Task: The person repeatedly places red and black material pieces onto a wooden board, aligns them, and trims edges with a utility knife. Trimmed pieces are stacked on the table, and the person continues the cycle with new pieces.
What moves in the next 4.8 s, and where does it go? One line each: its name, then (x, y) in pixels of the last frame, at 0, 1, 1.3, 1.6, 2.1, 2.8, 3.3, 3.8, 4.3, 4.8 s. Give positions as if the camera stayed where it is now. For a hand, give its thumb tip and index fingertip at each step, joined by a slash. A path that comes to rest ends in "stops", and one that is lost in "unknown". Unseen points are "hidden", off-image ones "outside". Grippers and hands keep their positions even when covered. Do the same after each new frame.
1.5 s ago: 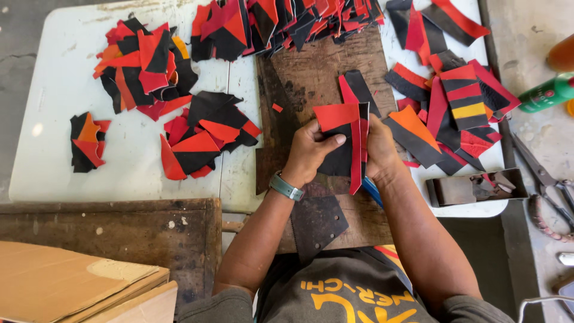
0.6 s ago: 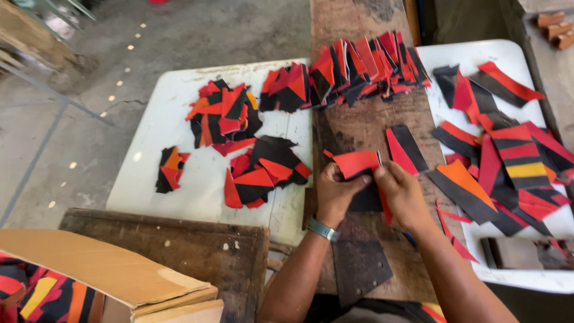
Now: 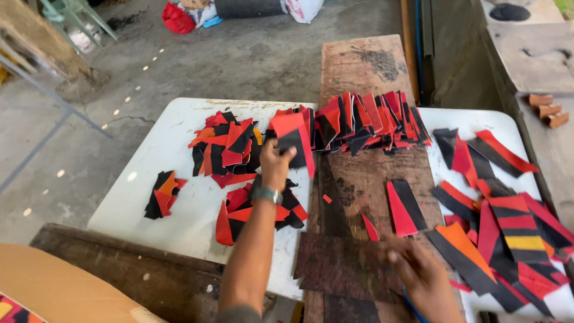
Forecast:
trimmed red and black leather piece: (292, 141) (300, 161) stops
rectangular metal template plate: (350, 266) (350, 266) (350, 266) (345, 265) (347, 262) (438, 252) (483, 233) (433, 229) (432, 229) (494, 196)
untrimmed black and red leather piece: (280, 202) (280, 202) (271, 203) (273, 198) (272, 172) (338, 198) (352, 211) (376, 226) (381, 229) (382, 219)
left hand: (296, 147)/(286, 139) (253, 188)/(237, 185) (268, 205)/(249, 186) (270, 191)/(253, 176) (254, 157)/(249, 158) (339, 202)/(322, 186) (335, 202)/(345, 194) (359, 218)/(371, 204) (363, 222)/(371, 204) (358, 211)/(364, 198)
right hand: (394, 260)/(389, 246) outside/(359, 305) (371, 301)/(376, 268) (363, 288)/(373, 237) (367, 275)/(384, 233) (487, 263)/(494, 251) (544, 252)/(537, 234) (479, 213)/(487, 210) (486, 212)/(491, 196) (521, 234)/(530, 232)

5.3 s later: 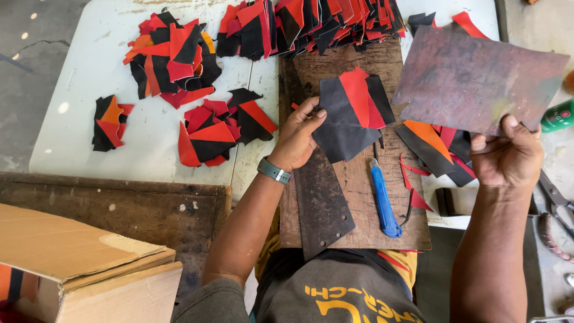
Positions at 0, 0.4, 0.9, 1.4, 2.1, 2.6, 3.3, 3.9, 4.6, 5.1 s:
rectangular metal template plate: (478, 83) (452, 93) (397, 113) (390, 111) (391, 118) (391, 116) (404, 118) (400, 108) (381, 78) (376, 76)
untrimmed black and red leather piece: (348, 115) (345, 120) (340, 124) (337, 115) (340, 118) (340, 118) (357, 121) (356, 118) (340, 116) (341, 119)
left hand: (323, 112)/(330, 99) (322, 116)/(331, 102) (327, 117)/(334, 102) (325, 114)/(328, 100) (325, 113)/(331, 99) (329, 117)/(331, 103) (344, 117)/(348, 104) (348, 124)/(351, 109) (338, 123)/(333, 110) (337, 124)/(330, 110)
right hand: (509, 121)/(520, 109) (488, 122)/(496, 114) (435, 125)/(441, 108) (424, 125)/(432, 111) (421, 135)/(431, 122) (429, 137)/(430, 126) (389, 142)/(395, 123) (385, 159)/(391, 146) (362, 138)/(385, 113) (391, 123)/(401, 101)

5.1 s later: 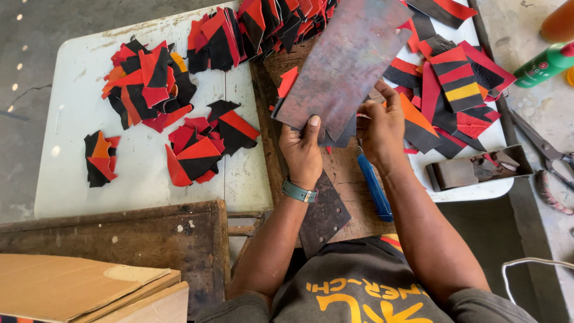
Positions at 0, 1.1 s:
rectangular metal template plate: (343, 63) (384, 70)
right hand: (368, 106)/(375, 82) (411, 75)/(422, 77)

